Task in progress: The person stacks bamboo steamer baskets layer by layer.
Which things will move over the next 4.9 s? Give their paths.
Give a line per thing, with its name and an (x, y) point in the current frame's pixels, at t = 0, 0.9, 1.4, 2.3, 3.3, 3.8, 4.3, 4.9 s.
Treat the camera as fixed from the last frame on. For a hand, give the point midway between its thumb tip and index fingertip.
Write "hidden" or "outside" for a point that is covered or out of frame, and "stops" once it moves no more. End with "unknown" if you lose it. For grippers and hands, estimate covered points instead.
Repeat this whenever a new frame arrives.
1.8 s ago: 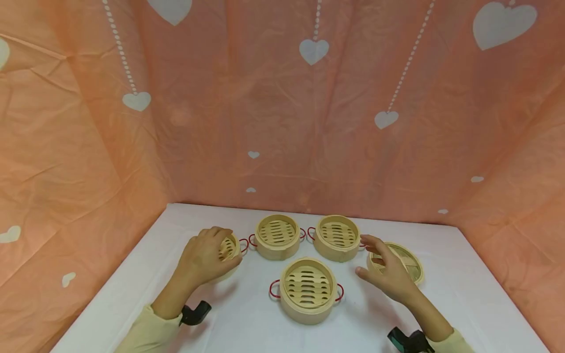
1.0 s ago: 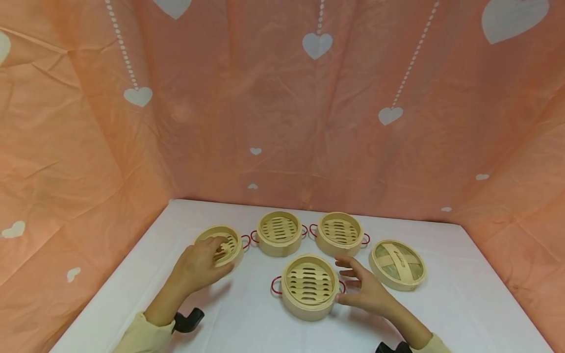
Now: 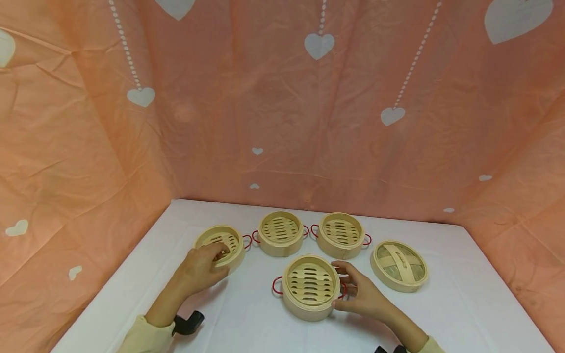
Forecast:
bamboo steamer basket with red handles: (221, 247) (221, 247) (221, 247) (226, 238) (259, 243) (276, 247) (288, 253) (298, 260)
left hand: (224, 262) (221, 261) (221, 260) (228, 254) (259, 265) (278, 269) (289, 275) (299, 282)

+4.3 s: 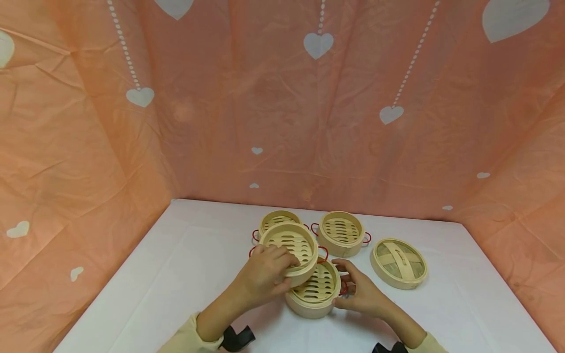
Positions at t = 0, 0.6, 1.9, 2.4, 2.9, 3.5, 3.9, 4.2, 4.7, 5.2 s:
bamboo steamer basket with red handles: (290, 252) (299, 259) (311, 266) (313, 268) (314, 270) stops
left hand: (290, 273) (300, 281) (312, 289) (314, 291) (314, 293) (316, 294) (307, 283) (295, 269) (279, 248) (273, 241)
right hand: (327, 281) (327, 281) (328, 281) (329, 281) (329, 281) (329, 281) (333, 273) (330, 271) (328, 270) (326, 269)

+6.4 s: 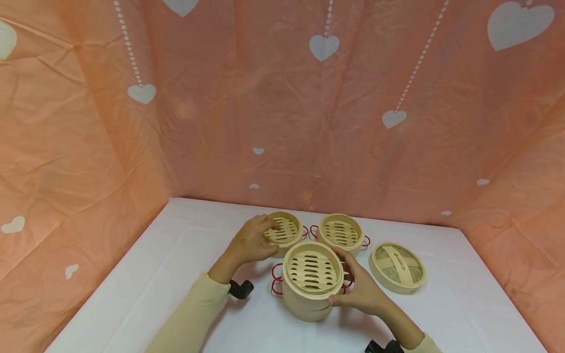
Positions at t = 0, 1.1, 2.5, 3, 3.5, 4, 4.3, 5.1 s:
bamboo steamer basket with red handles: (282, 232) (282, 233) (282, 233) (273, 235) (265, 236) (266, 233) (267, 231) (275, 222)
left hand: (274, 239) (274, 244) (275, 246) (271, 248) (264, 250) (263, 247) (265, 245) (271, 238)

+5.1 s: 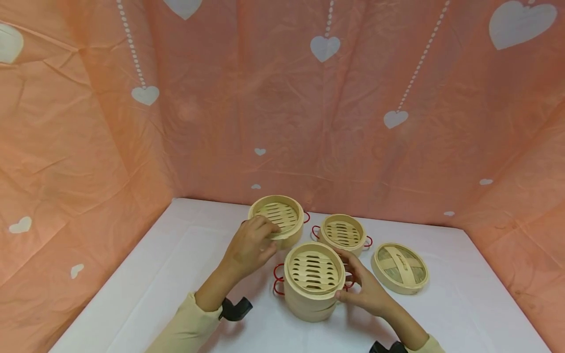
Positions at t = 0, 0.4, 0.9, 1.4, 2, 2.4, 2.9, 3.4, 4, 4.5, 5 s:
bamboo steamer basket with red handles: (276, 222) (283, 223) (294, 232) (305, 245) (315, 254) (317, 259) stops
left hand: (273, 238) (278, 242) (287, 253) (298, 266) (309, 278) (312, 282) (312, 285) (312, 286) (312, 286) (295, 257) (296, 257)
right hand: (330, 270) (330, 270) (331, 271) (332, 273) (335, 270) (334, 272) (334, 272) (334, 272) (335, 272) (352, 271) (364, 259)

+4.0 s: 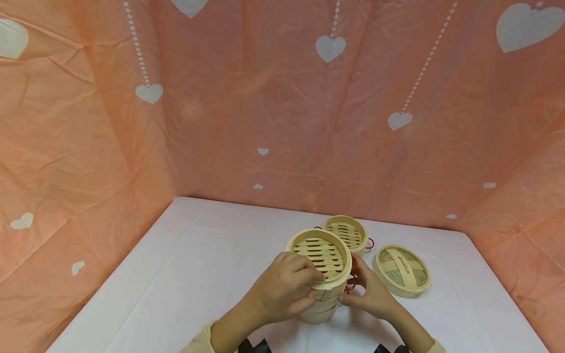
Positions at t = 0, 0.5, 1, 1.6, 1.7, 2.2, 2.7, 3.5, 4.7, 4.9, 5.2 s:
bamboo steamer basket with red handles: (347, 234) (347, 234) (347, 234) (347, 234) (347, 234) (347, 234) (345, 234) (345, 234) (351, 230) (356, 226) (359, 222)
left hand: (314, 287) (297, 258) (298, 257) stops
right hand: (336, 273) (353, 273) (366, 261) (357, 254) (355, 253) (344, 249) (342, 247) (337, 251) (345, 242) (350, 238) (353, 233)

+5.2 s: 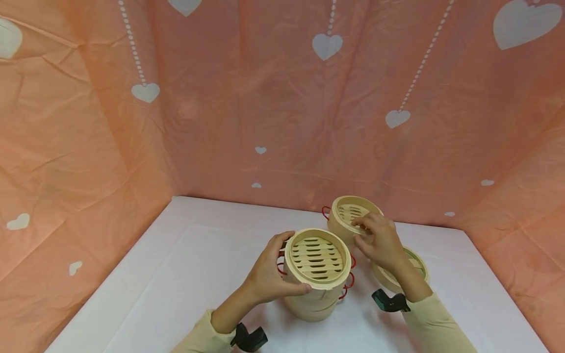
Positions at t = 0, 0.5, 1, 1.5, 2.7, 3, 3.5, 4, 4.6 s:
bamboo steamer basket with red handles: (356, 221) (357, 216) (355, 212) (349, 215) (323, 238) (322, 243) (321, 247) stops
right hand: (351, 231) (356, 226) (356, 224) (350, 229) (326, 256) (325, 263) (324, 267) stops

